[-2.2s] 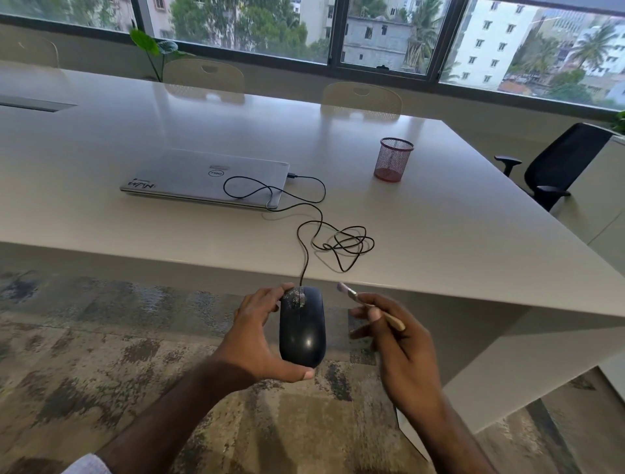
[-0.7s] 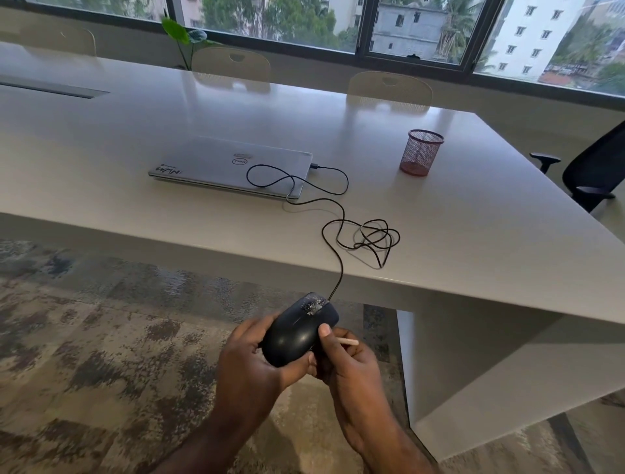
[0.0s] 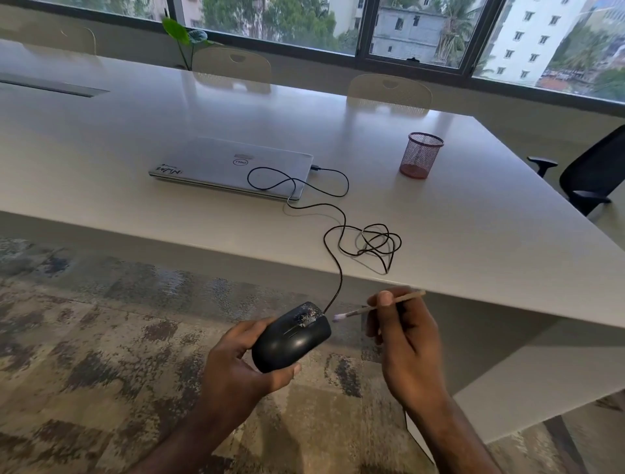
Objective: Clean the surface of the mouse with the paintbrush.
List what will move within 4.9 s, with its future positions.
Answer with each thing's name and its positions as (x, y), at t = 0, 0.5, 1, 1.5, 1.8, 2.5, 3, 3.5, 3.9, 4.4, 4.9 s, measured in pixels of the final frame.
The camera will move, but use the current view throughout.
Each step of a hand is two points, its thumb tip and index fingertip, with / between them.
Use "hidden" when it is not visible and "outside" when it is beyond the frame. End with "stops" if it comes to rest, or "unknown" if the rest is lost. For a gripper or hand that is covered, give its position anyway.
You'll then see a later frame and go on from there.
black wired computer mouse: (291, 337) (293, 344) (298, 350) (302, 350) stops
small wooden-handled paintbrush: (377, 306) (363, 298) (354, 299) (344, 289) (347, 298) (346, 287) (338, 302) (335, 293) (317, 307) (348, 289) (355, 290)
left hand: (297, 377)/(291, 323) (300, 387)/(294, 330) (302, 393)/(299, 335) (306, 393)/(303, 336) (306, 393)/(304, 333) (307, 386)/(305, 331) (309, 383)/(304, 330) (308, 384)/(304, 327) (307, 383)/(305, 340) (307, 383)/(307, 328) (306, 382)/(305, 327)
right hand: (383, 293)/(367, 305) (361, 284)/(353, 301) (354, 281)/(346, 297) (343, 277)/(337, 290) (341, 276)/(337, 296) (341, 272)/(336, 290) (332, 283)/(329, 301) (330, 284)/(328, 298) (324, 290)/(318, 294) (349, 277)/(346, 284) (357, 281)/(357, 277)

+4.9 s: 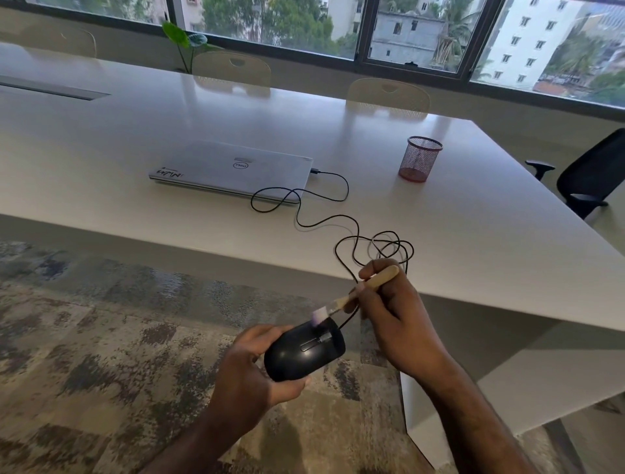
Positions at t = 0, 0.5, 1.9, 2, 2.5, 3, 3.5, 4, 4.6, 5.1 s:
black wired computer mouse: (305, 350) (305, 346) (302, 345) (302, 344) (302, 342) (300, 341) (302, 340) (303, 340) (292, 340) (295, 324)
small wooden-handled paintbrush: (356, 294) (366, 299) (335, 319) (341, 312) (368, 304) (373, 304) (379, 297) (378, 291) (303, 333) (291, 348)
left hand: (308, 387)/(307, 332) (309, 386)/(307, 331) (307, 383)/(304, 332) (305, 384)/(302, 332) (307, 383)/(302, 330) (306, 380)/(300, 327) (307, 379)/(303, 326) (308, 381)/(304, 327) (306, 371)/(293, 320) (303, 363)/(260, 296)
right hand: (359, 286)/(359, 282) (369, 290)/(363, 288) (336, 313)/(329, 304) (342, 308)/(337, 297) (367, 295)/(364, 303) (372, 296)/(369, 302) (381, 284)/(377, 293) (375, 277)/(378, 289) (302, 324)/(301, 329) (283, 345)/(281, 352)

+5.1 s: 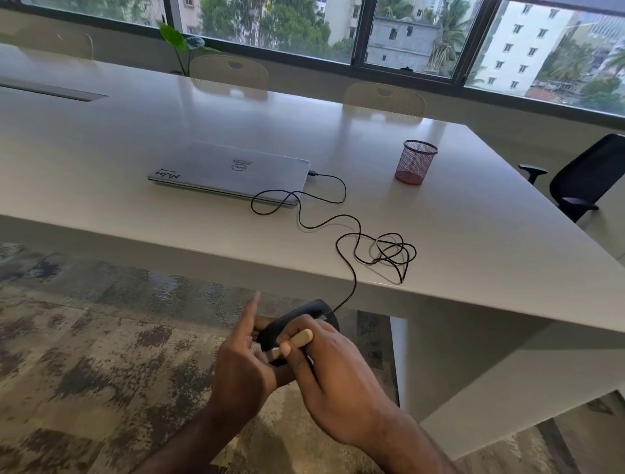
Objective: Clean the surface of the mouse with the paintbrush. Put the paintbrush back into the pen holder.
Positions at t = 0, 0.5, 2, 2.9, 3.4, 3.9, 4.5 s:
black wired computer mouse: (292, 324) (291, 324) (294, 315) (347, 270) (376, 251) (383, 233) (385, 231)
small wooden-handled paintbrush: (289, 346) (298, 349) (371, 296) (391, 269) (408, 244) (408, 224) (425, 209)
left hand: (300, 362)/(257, 296) (304, 361)/(292, 320) (304, 349)/(288, 309) (351, 298)/(337, 258) (375, 271)/(367, 241) (385, 248)/(373, 231) (363, 228)/(353, 215)
right hand: (282, 342)/(280, 350) (289, 344)/(288, 354) (377, 298)/(367, 293) (390, 279)/(380, 267) (406, 245)/(396, 242) (407, 223)/(399, 221) (422, 209)/(414, 206)

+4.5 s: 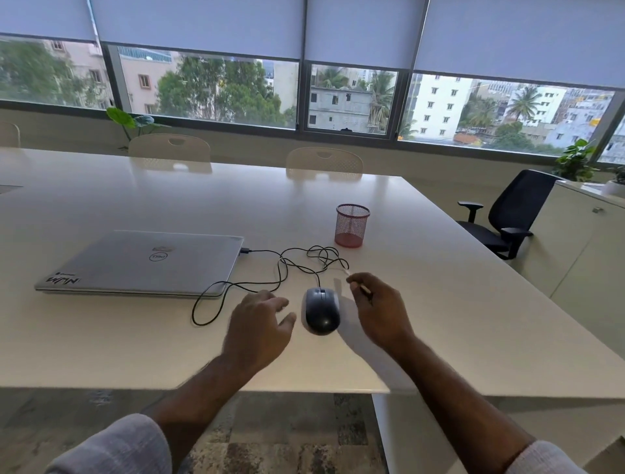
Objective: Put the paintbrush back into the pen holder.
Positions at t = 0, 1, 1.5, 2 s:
small wooden-handled paintbrush: (358, 283) (366, 194) (364, 202) (356, 219)
left hand: (296, 313)/(285, 297) (301, 314)/(281, 283) (302, 307)/(283, 276) (300, 304)/(282, 274)
right hand: (355, 284)/(347, 281) (372, 191)/(371, 190) (371, 194)/(370, 191) (360, 207)/(355, 208)

